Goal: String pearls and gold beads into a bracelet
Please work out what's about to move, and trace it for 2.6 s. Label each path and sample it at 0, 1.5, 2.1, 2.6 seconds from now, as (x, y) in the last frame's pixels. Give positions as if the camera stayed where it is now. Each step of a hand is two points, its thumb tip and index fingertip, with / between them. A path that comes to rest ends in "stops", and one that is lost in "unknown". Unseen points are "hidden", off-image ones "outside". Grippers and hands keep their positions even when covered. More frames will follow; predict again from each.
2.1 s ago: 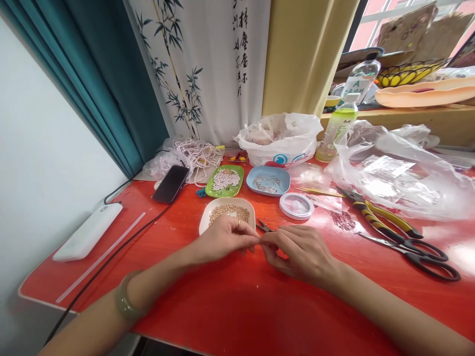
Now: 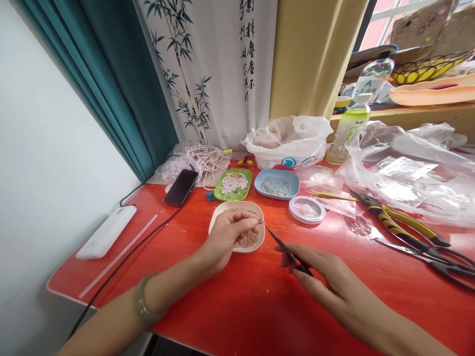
small black-handled pliers: (289, 253) (294, 245) (285, 230) (288, 237)
thin gold beading wire: (261, 222) (263, 226) (271, 243) (274, 245)
left hand: (258, 221)/(259, 225) (261, 226)/(262, 228) (268, 241)/(261, 248) (271, 243)/(262, 250)
right hand: (298, 264)/(278, 257) (303, 259)/(289, 249) (279, 241)/(276, 250) (284, 244)/(290, 257)

